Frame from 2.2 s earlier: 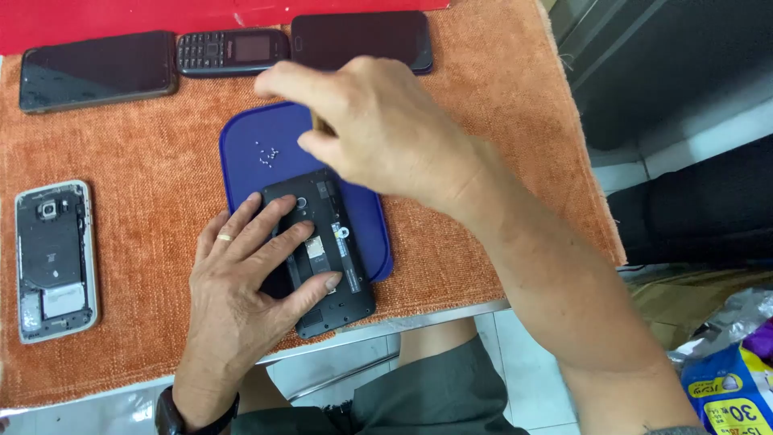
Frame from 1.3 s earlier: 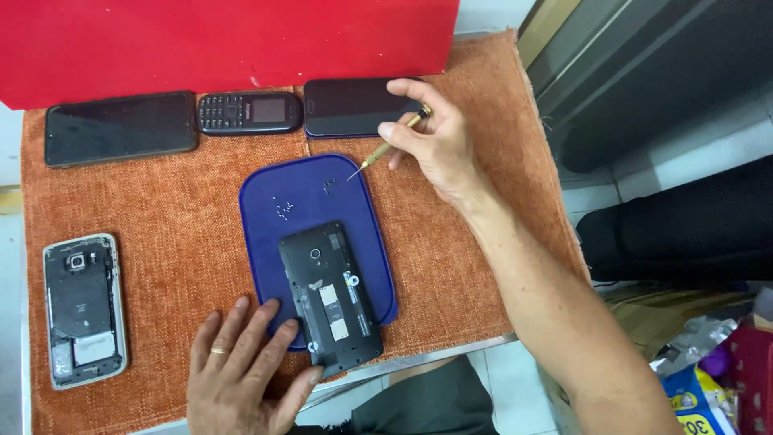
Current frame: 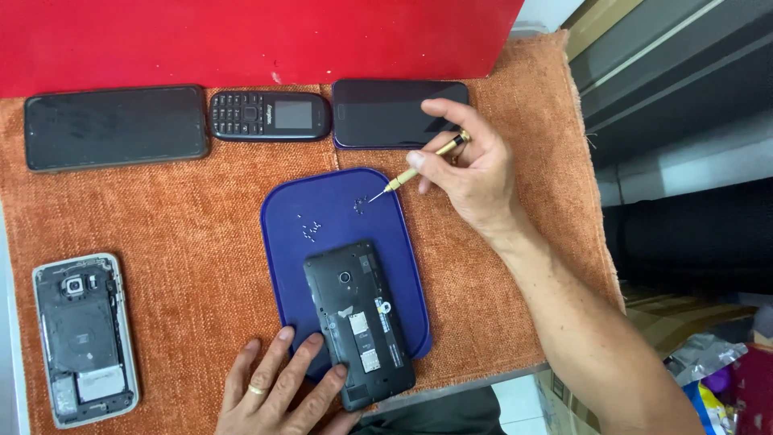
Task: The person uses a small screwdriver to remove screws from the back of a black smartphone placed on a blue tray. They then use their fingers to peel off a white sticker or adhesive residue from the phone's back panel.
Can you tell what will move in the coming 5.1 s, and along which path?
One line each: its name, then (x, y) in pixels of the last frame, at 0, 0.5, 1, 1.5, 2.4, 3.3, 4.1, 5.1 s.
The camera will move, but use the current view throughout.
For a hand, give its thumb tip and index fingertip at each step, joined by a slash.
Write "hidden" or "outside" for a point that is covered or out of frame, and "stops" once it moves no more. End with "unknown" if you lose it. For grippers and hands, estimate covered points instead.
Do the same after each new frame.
small gold screwdriver: (417, 168) (413, 167) (443, 173) (453, 295) (452, 354) stops
left hand: (370, 411)/(344, 366) (367, 407)/(343, 367) (363, 409)/(339, 366) (373, 404)/(344, 350) stops
right hand: (411, 158)/(424, 108) (409, 155)/(422, 108) (447, 151)/(454, 129) (461, 278)/(469, 250) (451, 336)/(464, 303) (450, 340)/(465, 299) (451, 337)/(467, 294) (448, 339)/(463, 292)

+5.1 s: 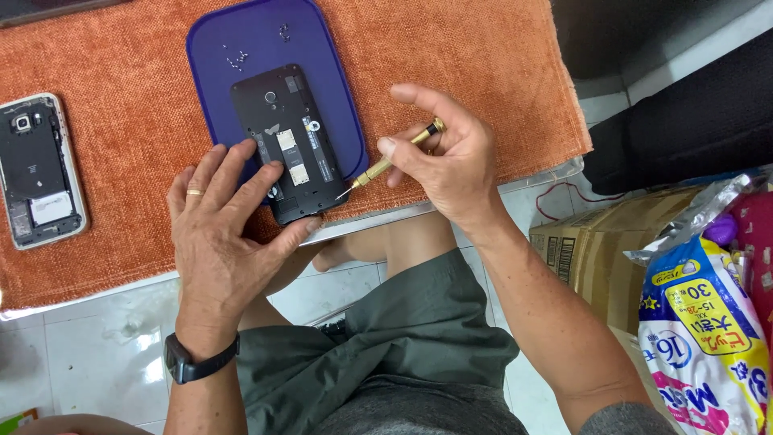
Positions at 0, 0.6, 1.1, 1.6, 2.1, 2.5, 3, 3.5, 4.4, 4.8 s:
small gold screwdriver: (388, 161) (387, 161) (391, 160) (392, 163) (373, 177) hidden hidden hidden hidden (357, 186)
right hand: (383, 145)/(392, 92) (383, 143)/(393, 94) (385, 143)/(396, 92) (389, 144)/(398, 103) (370, 158)/(363, 122) (331, 179)/(292, 141) (318, 164)/(286, 149) (313, 178)/(264, 156) (313, 170)/(276, 155) (311, 170)/(297, 151)

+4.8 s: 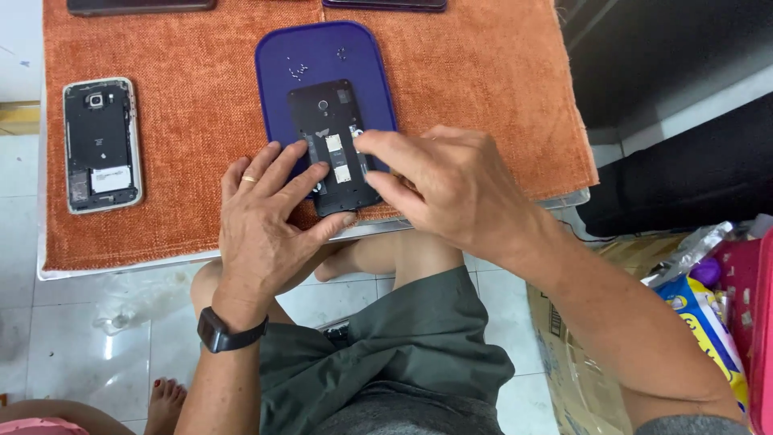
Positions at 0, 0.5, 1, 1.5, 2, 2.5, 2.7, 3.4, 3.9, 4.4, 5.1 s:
right hand: (368, 167)/(363, 147) (360, 173)/(335, 159) (366, 166)/(331, 160) (366, 167)/(325, 152) (357, 168)/(340, 142) (355, 159)/(346, 142) (363, 174)/(326, 153) (348, 161)/(345, 163) (366, 184)/(316, 174) (364, 163)/(349, 151) (373, 173)/(333, 158)

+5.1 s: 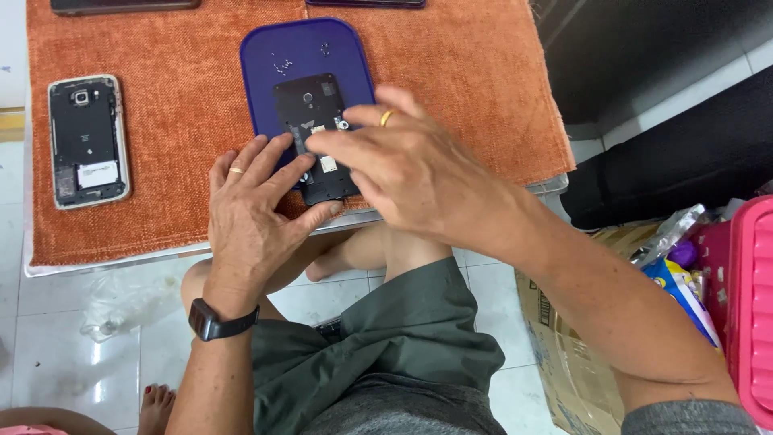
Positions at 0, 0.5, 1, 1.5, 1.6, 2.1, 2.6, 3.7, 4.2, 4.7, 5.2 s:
right hand: (356, 157)/(317, 141) (344, 154)/(358, 149) (360, 164)/(317, 138) (355, 154)/(332, 142) (364, 161)/(318, 156) (354, 142)/(331, 133) (346, 153)/(333, 141) (347, 152)/(306, 137) (354, 157)/(304, 140) (346, 143)/(325, 132) (342, 145)/(328, 134)

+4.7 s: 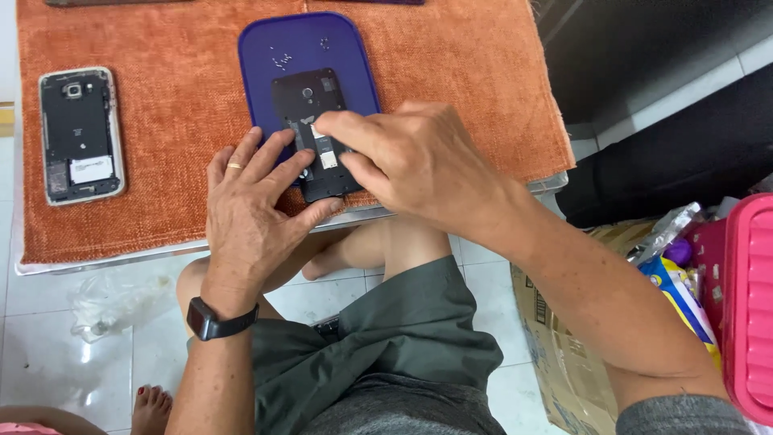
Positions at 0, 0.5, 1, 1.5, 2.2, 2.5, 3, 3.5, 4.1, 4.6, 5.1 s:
left hand: (340, 204)/(312, 152) (342, 203)/(312, 152) (341, 204)/(310, 155) (196, 381)/(170, 348) (350, 201)/(344, 169) (349, 197)/(341, 172) stops
right hand: (350, 139)/(328, 127) (345, 141)/(331, 130) (353, 153)/(302, 129) (346, 148)/(309, 125) (360, 139)/(343, 122) (347, 142)/(342, 125) (363, 155)/(317, 151) (355, 151)/(327, 147) (352, 144)/(326, 138) (345, 140)/(337, 140) (350, 163)/(304, 159)

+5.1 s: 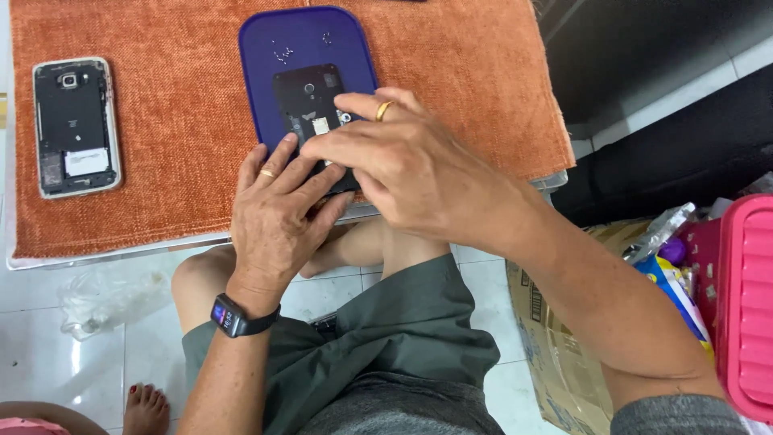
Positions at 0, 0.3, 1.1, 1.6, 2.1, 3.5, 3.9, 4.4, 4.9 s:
right hand: (356, 156)/(310, 151) (371, 149)/(314, 139) (360, 138)/(332, 134) (353, 136)/(344, 126) (369, 149)/(323, 143) (359, 134)/(352, 133) (343, 142)/(337, 128) (356, 145)/(324, 148) (363, 134)/(335, 129)

